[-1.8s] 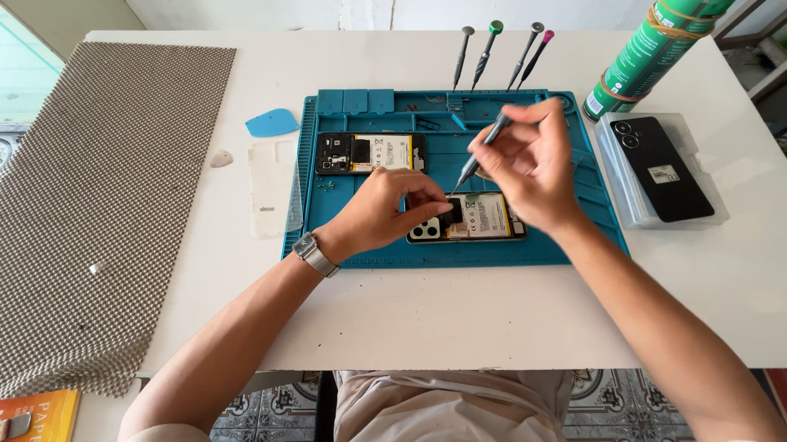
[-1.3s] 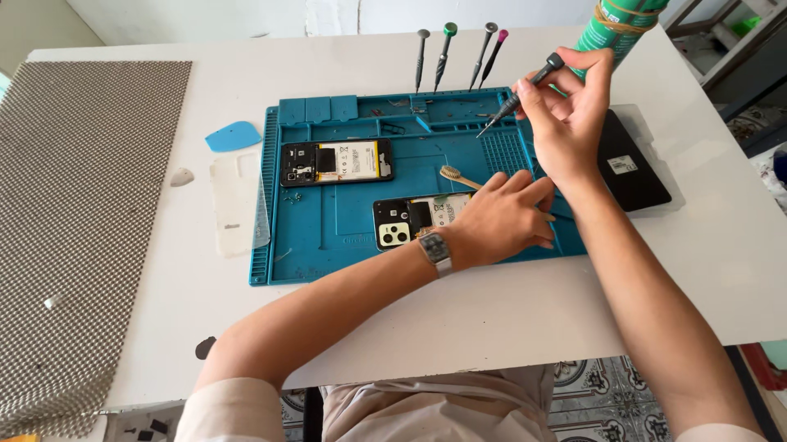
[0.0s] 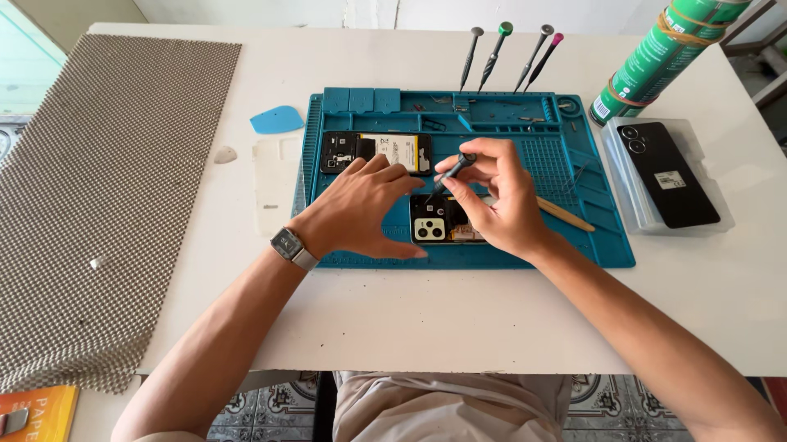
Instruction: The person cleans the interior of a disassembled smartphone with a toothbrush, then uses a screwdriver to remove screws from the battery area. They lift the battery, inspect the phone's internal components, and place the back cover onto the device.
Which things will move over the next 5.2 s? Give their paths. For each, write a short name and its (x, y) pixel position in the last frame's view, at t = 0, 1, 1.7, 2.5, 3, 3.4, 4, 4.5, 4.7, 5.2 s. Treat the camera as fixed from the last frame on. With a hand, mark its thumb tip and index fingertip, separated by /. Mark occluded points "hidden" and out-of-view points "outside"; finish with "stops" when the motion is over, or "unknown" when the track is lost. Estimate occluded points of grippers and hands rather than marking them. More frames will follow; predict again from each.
grey precision screwdriver: (453, 172) (430, 175) (424, 171) (420, 175) (423, 173) (423, 174) (424, 173) (424, 174) (424, 171) (418, 171)
left hand: (420, 258)/(415, 185) (420, 258)/(411, 194) (428, 186)/(419, 176) (413, 165)/(418, 185) (375, 137)/(395, 154) (386, 153)/(431, 150) (384, 141)/(417, 140) (396, 162)/(424, 163) (385, 151)/(413, 177) (396, 156)/(424, 148)
right hand: (449, 182)/(466, 152) (421, 191)/(436, 164) (419, 175)/(429, 165) (420, 177)/(427, 173) (421, 173)/(428, 169) (422, 172)/(425, 159) (422, 171)/(428, 163) (425, 170)/(431, 162) (425, 170)/(433, 166) (414, 179)/(420, 170)

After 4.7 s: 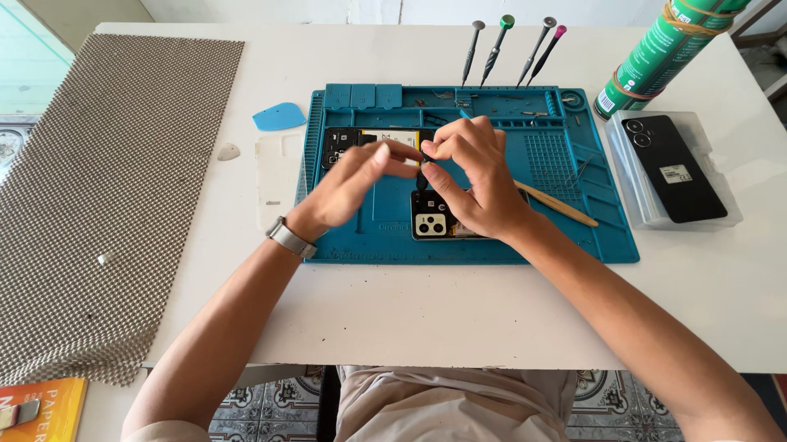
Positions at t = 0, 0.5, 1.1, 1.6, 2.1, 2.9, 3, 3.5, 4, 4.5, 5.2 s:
grey precision screwdriver: (423, 169) (417, 170) (422, 172) (410, 175) (429, 169) (413, 178) (417, 177) (425, 166) (453, 153) (472, 140) (492, 134)
left hand: (383, 150)/(414, 175) (394, 154)/(424, 146) (376, 147)/(405, 142) (392, 162)/(425, 153) (385, 152)/(412, 181) (385, 160)/(421, 130) (382, 156)/(416, 130) (390, 156)/(407, 161) (422, 204)/(420, 195) (419, 201)/(411, 198) (450, 253)/(448, 247)
right hand: (423, 168)/(432, 163) (412, 177)/(418, 168) (424, 169)/(429, 162) (405, 186)/(404, 171) (434, 160)/(438, 153) (407, 188)/(406, 177) (414, 177)/(421, 175) (417, 183)/(426, 148) (448, 159)/(472, 130) (469, 144)/(495, 113) (488, 134)/(512, 99)

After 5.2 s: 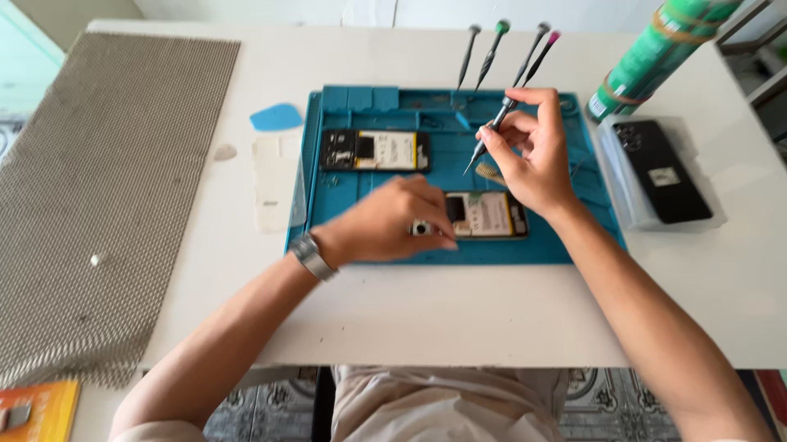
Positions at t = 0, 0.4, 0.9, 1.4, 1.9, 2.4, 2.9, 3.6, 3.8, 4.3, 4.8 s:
grey precision screwdriver: (489, 133) (544, 105) (545, 102) (456, 142) (429, 160) (422, 157) (416, 160) (413, 161) (412, 159) (414, 164) (423, 164)
left hand: (448, 250)/(446, 245) (575, 252)/(567, 246) (579, 250)/(576, 244) (398, 170)/(391, 173) (408, 241)/(398, 177) (411, 240)/(398, 189) (412, 217)/(410, 175) (417, 182)/(419, 150) (418, 176)/(426, 165) (414, 168)/(409, 150) (378, 144)/(409, 120)
right hand: (486, 133)/(510, 99) (542, 101)/(578, 72) (540, 100)/(578, 69) (453, 148)/(478, 110) (425, 169)/(443, 137) (408, 166)/(422, 140) (406, 177)/(420, 154) (408, 172)/(402, 145) (412, 166)/(405, 143) (417, 161)/(411, 143) (428, 152)/(426, 141)

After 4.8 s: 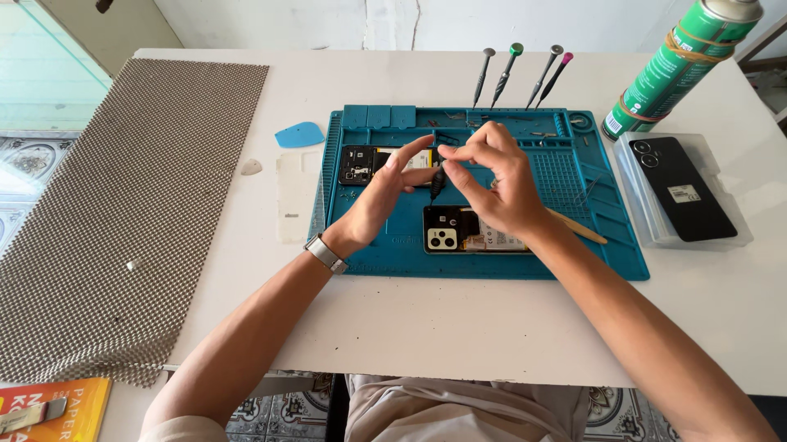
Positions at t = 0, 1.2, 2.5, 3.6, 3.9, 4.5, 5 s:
grey precision screwdriver: (439, 178) (444, 177) (431, 185) (471, 152) (541, 129) (551, 149) (550, 162)
left hand: (396, 160)/(427, 136) (391, 149)/(422, 187) (412, 168)/(436, 174) (441, 206)/(435, 202) (510, 262)/(501, 253) (557, 268)/(549, 261) (437, 262)/(429, 191)
right hand: (444, 167)/(442, 157) (452, 160)/(460, 163) (432, 180)/(430, 173) (476, 151)/(499, 127) (542, 118)/(572, 87) (539, 157)/(542, 137) (535, 169)/(534, 164)

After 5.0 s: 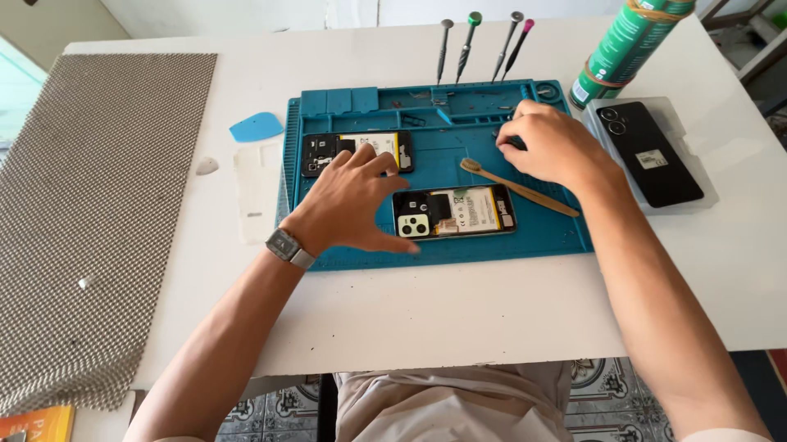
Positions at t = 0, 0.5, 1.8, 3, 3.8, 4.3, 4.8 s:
grey precision screwdriver: (519, 142) (498, 151) stops
opened smartphone with pale green frame: (454, 211) (446, 206) (444, 207) (447, 164) (449, 171) (429, 204) (431, 207)
bamboo toothbrush: (520, 188) (520, 188) (504, 158) (472, 134) (460, 159) (446, 179) (454, 173)
left hand: (413, 254)/(399, 182) (403, 235)/(401, 173) (399, 238)/(398, 174) (362, 125)/(391, 185) (372, 140)/(370, 200) (319, 126)/(324, 134) (321, 163)/(330, 143)
right hand: (506, 150)/(504, 146) (516, 198)/(516, 184) (506, 163)/(514, 162) (462, 150)/(468, 176) (472, 151)/(472, 204) (451, 240)/(465, 186) (443, 210)/(467, 171)

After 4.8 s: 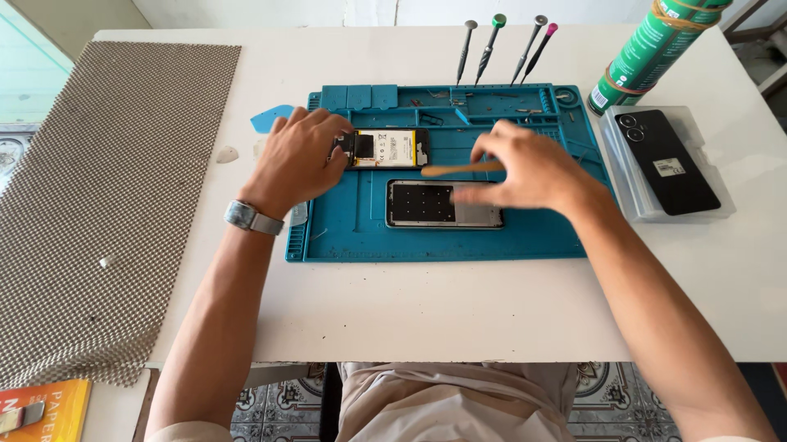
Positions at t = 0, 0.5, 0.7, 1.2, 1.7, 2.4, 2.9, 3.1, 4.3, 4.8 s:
grey precision screwdriver: (517, 147) (517, 147) (517, 147) (532, 142) (574, 78) (592, 68) (507, 159) (498, 162) hidden hidden
opened smartphone with pale green frame: (444, 204) (444, 204) (444, 204) (444, 204) (449, 202) (452, 199) (459, 186) (453, 180) (454, 157) (444, 156)
bamboo toothbrush: (475, 167) (512, 131) (511, 138) stops
left hand: (338, 154)/(347, 133) (345, 173)/(333, 134) (342, 153)/(332, 136) (384, 192)/(372, 155) (399, 235)/(409, 169) (398, 229)/(410, 167) (420, 207)/(405, 121) (421, 191)/(397, 123) (379, 121)/(389, 127) (397, 180)/(394, 129)
right hand: (458, 206)/(484, 167) (524, 138)/(518, 128) (513, 143)/(513, 128) (518, 157)/(522, 148) (586, 65)/(599, 46) (593, 59)/(585, 28) (498, 171)/(496, 155) (482, 164)/(485, 152) (467, 153)/(437, 159) (456, 178)/(440, 156)

